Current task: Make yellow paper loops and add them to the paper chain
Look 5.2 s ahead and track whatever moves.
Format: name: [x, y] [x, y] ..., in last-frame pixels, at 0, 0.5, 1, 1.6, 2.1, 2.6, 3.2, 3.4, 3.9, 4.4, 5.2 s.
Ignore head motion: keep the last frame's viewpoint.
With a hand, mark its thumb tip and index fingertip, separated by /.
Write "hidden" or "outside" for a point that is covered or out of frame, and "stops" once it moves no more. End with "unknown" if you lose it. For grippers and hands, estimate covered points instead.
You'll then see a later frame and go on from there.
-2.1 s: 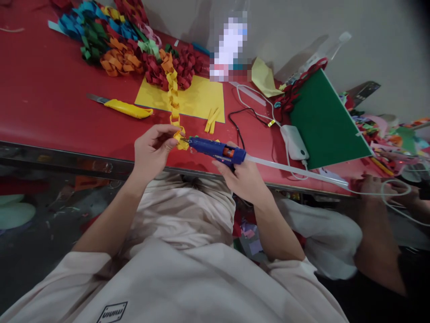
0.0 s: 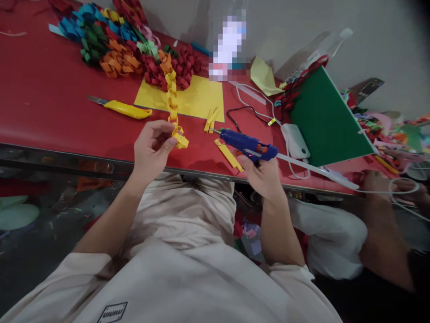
blue hot glue gun: [247, 145] [260, 142] stops
yellow paper chain: [173, 108] [180, 106] [182, 107] [182, 110] [182, 111] [182, 110] [181, 109] [182, 110] [183, 112] [181, 112] [179, 108]
left hand: [179, 140]/[173, 128] [185, 143]/[181, 132] [182, 143]/[180, 135] [182, 146]/[188, 141] [180, 145]/[187, 141] [180, 144]/[178, 134] [179, 139]/[172, 131] [179, 138]/[173, 131] [179, 143]/[188, 142] [182, 149]/[186, 143] [187, 145]/[180, 139]
right hand: [240, 155]/[235, 151] [255, 151]/[261, 144] [191, 147]/[194, 133] [190, 146]/[188, 142] [191, 149]/[186, 146] [187, 145]/[185, 139] [191, 142]/[188, 138] [193, 142]/[189, 139] [193, 147]/[185, 144] [193, 148]/[184, 144] [188, 149]/[189, 148]

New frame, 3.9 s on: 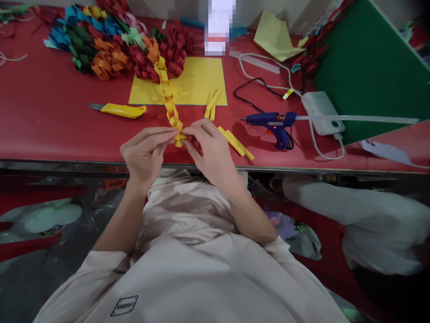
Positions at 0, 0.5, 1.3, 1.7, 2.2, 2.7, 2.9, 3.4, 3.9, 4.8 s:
yellow paper chain: [169, 101] [166, 102] [164, 97] [164, 96] [165, 93] [161, 93] [160, 92] [151, 93] [153, 93] [154, 88]
left hand: [171, 137]/[180, 135] [176, 143]/[179, 136] [179, 139]/[173, 133] [179, 141]/[167, 124] [174, 139]/[163, 121] [179, 138]/[162, 119] [177, 135]/[163, 119] [179, 139]/[162, 112] [178, 138]/[166, 115] [168, 138]/[159, 118]
right hand: [188, 140]/[178, 137] [187, 140]/[176, 138] [183, 142]/[184, 141] [187, 141]/[179, 131] [182, 140]/[171, 126] [176, 140]/[168, 128] [175, 140]/[167, 126] [172, 146]/[164, 126] [174, 144]/[166, 130] [179, 135]/[172, 122]

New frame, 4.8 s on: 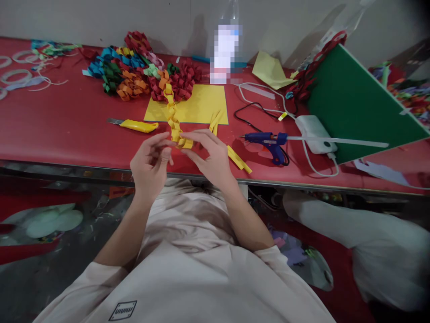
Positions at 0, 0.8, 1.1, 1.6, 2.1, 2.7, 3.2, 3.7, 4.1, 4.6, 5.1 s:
yellow paper chain: [171, 115] [173, 118] [172, 119] [173, 117] [178, 117] [177, 123] stops
yellow paper strip: [234, 159] [234, 159] [234, 159] [234, 159] [218, 159] [200, 159] [202, 171] [204, 169] [204, 165] [201, 164] [208, 176]
left hand: [177, 150]/[170, 134] [185, 155]/[181, 145] [183, 153]/[179, 149] [184, 153]/[176, 139] [179, 150]/[173, 138] [192, 163]/[191, 148] [187, 180]/[196, 178] [201, 192]/[211, 190] [196, 174]/[201, 173] [203, 166]/[210, 155] [207, 178]/[212, 188]
right hand: [186, 149]/[180, 137] [190, 153]/[188, 133] [191, 155]/[182, 137] [188, 156]/[184, 157] [210, 154]/[207, 147] [214, 160]/[209, 158] [204, 169]/[197, 161] [202, 151]/[203, 150] [214, 159]/[211, 166] [202, 178]/[201, 178] [216, 176]/[211, 173]

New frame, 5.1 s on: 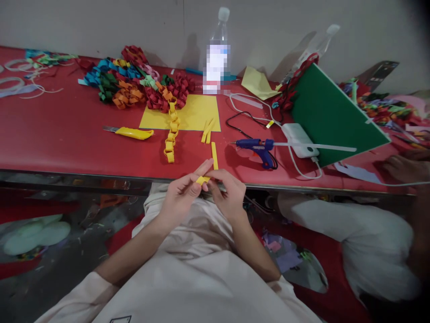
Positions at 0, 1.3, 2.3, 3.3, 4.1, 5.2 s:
yellow paper strip: [202, 180] [185, 137] [185, 137] [185, 137] [181, 138] [195, 154]
left hand: [202, 182]/[207, 192] [175, 161]/[162, 144] [167, 152]/[166, 135] [160, 155]/[161, 142] [160, 155]/[153, 149] [174, 156]/[171, 146]
right hand: [210, 180]/[205, 178] [208, 158]/[205, 154] [250, 152]/[252, 154] [256, 156]/[275, 147] [195, 139]/[191, 139] [213, 160]/[205, 156]

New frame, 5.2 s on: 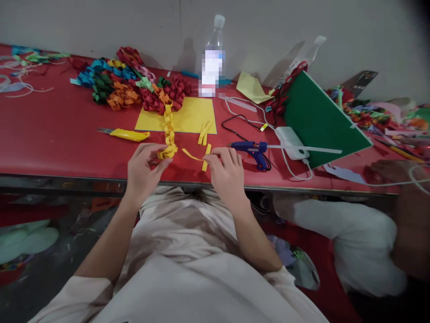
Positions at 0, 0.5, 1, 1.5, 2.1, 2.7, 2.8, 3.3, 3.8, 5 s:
yellow paper strip: [192, 156] [194, 155] [194, 155] [194, 155] [194, 155] [194, 155] [194, 155] [188, 158] [182, 157] [165, 155]
left hand: [171, 158]/[167, 148] [175, 164]/[167, 148] [168, 163]/[175, 154] [167, 161]/[175, 155] [167, 161]/[172, 147] [174, 165]/[178, 154] [173, 165]/[176, 154] [170, 162]/[166, 148] [173, 164]/[166, 150] [167, 154]/[155, 141]
right hand: [209, 161]/[201, 158] [174, 159]/[174, 162] [170, 163]/[179, 169] [173, 163]/[177, 172] [181, 161]/[175, 150] [182, 157]/[183, 152] [189, 154]/[188, 152] [199, 158]/[198, 159] [192, 155]/[188, 156] [180, 158]/[179, 154]

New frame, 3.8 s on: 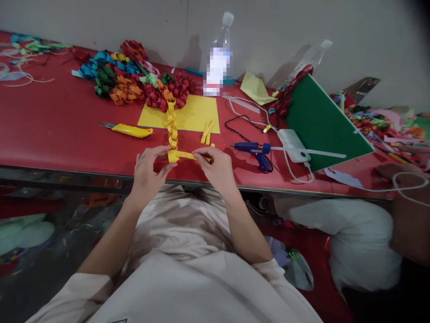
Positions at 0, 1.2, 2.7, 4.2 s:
blue hot glue gun: [255, 150] [255, 150] [239, 166] [215, 170]
yellow paper strip: [186, 155] [170, 152] [170, 156] [174, 161]
left hand: [176, 162]/[169, 148] [171, 152]/[159, 138] [174, 160]/[168, 152] [177, 165]/[176, 155]
right hand: [195, 154]/[191, 154] [184, 156]/[183, 152] [229, 173]/[232, 169] [211, 178]/[217, 177]

